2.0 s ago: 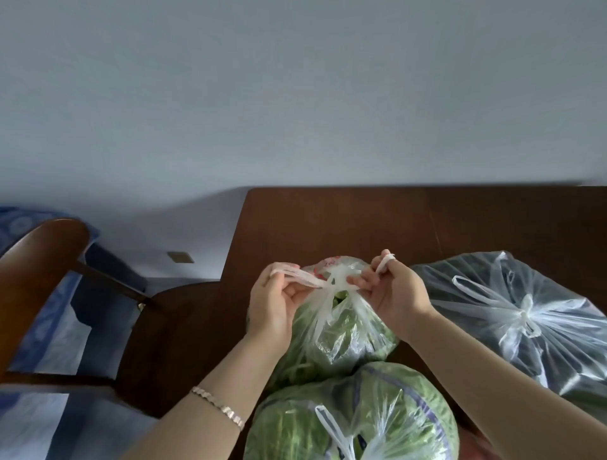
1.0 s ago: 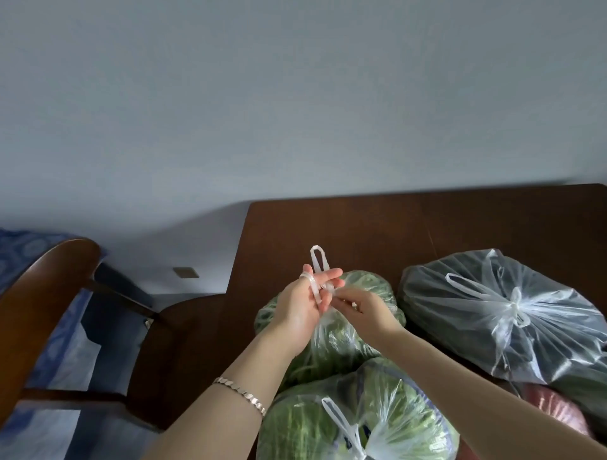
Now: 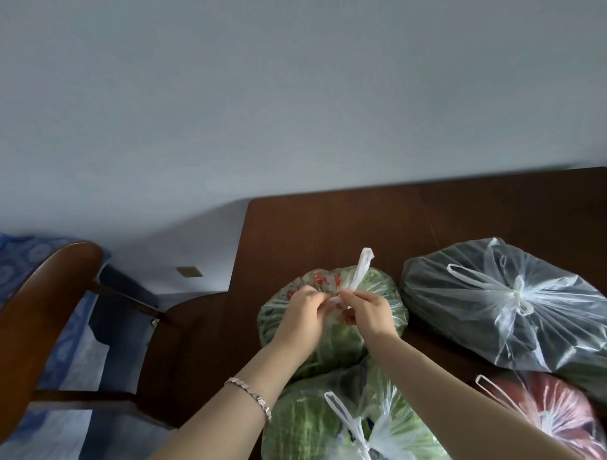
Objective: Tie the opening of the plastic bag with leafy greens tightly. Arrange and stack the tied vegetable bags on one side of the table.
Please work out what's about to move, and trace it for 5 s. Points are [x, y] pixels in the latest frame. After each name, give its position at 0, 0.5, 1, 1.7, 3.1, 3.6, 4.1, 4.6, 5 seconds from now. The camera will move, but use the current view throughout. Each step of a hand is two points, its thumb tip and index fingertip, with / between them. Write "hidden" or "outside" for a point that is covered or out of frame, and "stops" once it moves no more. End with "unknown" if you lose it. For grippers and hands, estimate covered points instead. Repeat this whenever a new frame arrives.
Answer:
bag of leafy greens with red print: [332, 322] [331, 324] [330, 323] [328, 325] [295, 311] [259, 272] [271, 222] [263, 223] [261, 220]
bag of cabbages with purple tape: [351, 419] [351, 419] [351, 419] [351, 419] [349, 421] [347, 268] [333, 216] [323, 212] [324, 212]
left hand: [337, 295]/[336, 292] [328, 290]/[328, 288] [330, 294]/[328, 295] [328, 302]/[330, 307] [269, 289]/[262, 293] [238, 224]/[233, 228] [261, 186]/[260, 192] [301, 248]/[263, 219] [296, 250]/[274, 224]
right hand: [339, 291]/[333, 301] [337, 303]/[330, 291] [335, 302]/[333, 298] [364, 328]/[349, 321] [366, 423]/[364, 411] [353, 237]/[354, 242] [334, 183]/[329, 185] [310, 225]/[346, 198] [320, 233]/[352, 207]

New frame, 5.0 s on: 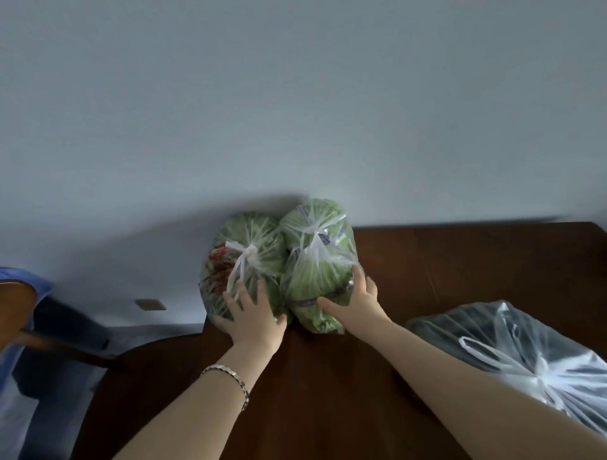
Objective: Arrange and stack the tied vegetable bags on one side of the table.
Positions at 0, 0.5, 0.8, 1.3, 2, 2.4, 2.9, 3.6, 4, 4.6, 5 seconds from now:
large bag of dark vegetables: [517, 360] [517, 360] [517, 360] [491, 362] [487, 385] [427, 452] [333, 440] [340, 418] [329, 410] [241, 400] [241, 400]
larger bag of tomatoes: outside outside outside outside outside outside [223, 430] [222, 404] [211, 398] [171, 401] [171, 401]
left hand: [286, 311]/[260, 276] outside outside outside outside outside [197, 440]/[191, 440] outside/[191, 426] outside/[216, 425] outside outside
right hand: [318, 297]/[353, 263] [539, 443]/[518, 404] outside [557, 423]/[537, 374] [543, 380]/[539, 386] [445, 424]/[463, 459] [324, 432]/[319, 450] outside outside outside outside

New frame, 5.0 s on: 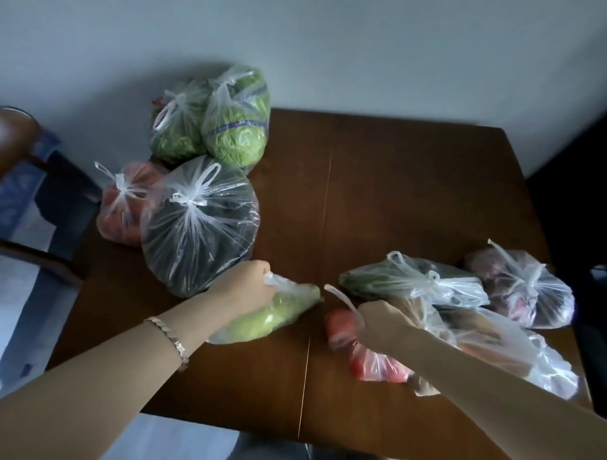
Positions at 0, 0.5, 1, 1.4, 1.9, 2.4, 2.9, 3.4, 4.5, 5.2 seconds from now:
bag of pale green squash: [266, 311] [299, 197] [295, 130] [296, 109] [280, 106] [286, 111] stops
small bag of tomatoes: [365, 346] [335, 179] [321, 119] [326, 129] [318, 125] stops
slim bag of dark green vegetables: [413, 283] [413, 283] [413, 283] [413, 283] [413, 283] [413, 283] [434, 280] [312, 224] [278, 161] [268, 175]
bag of potatoes: [424, 337] [424, 337] [424, 337] [424, 337] [424, 337] [424, 337] [414, 343] [414, 341] [319, 195] [298, 161]
left hand: [269, 280]/[264, 287] [294, 146]/[294, 150] [293, 75]/[284, 76] [320, 156]/[320, 110] [289, 148]/[292, 125] [362, 219]/[361, 227] [425, 260]/[413, 265] [317, 193]/[304, 207] [279, 202]/[288, 153] [313, 187]/[325, 163]
right hand: [360, 323]/[360, 323] [338, 156]/[340, 154] [327, 99]/[331, 94] [326, 117]/[343, 107] [320, 136]/[326, 122] [378, 215]/[366, 217] [423, 326]/[447, 323] [409, 309]/[416, 286] [304, 184]/[338, 179] [346, 209]/[343, 211]

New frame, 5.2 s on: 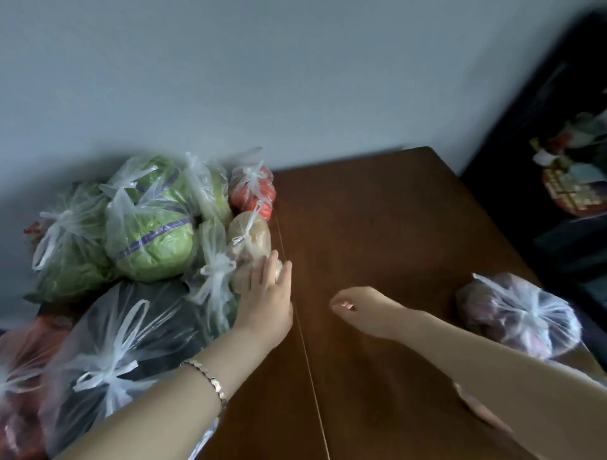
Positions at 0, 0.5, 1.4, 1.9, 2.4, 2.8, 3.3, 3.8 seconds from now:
bag of carrots: [493, 403] [493, 403] [435, 390] [271, 391] [268, 382] [270, 371] [269, 371] [256, 427]
bag of purple onions: [519, 316] [485, 316] [500, 316] [355, 365] [342, 366] [332, 324] [333, 319] [333, 349]
left hand: [283, 291]/[287, 254] [541, 364]/[527, 352] [443, 364]/[450, 381] [227, 379]/[243, 378] outside/[287, 382] [293, 418]/[274, 350] [295, 418]/[275, 347] [268, 316]/[257, 341]
right hand: [331, 304]/[326, 302] [525, 324]/[525, 302] [532, 293]/[550, 305] [363, 351]/[374, 364] [346, 345]/[353, 363] [335, 300]/[335, 316] [325, 340]/[348, 312] [330, 319]/[342, 320]

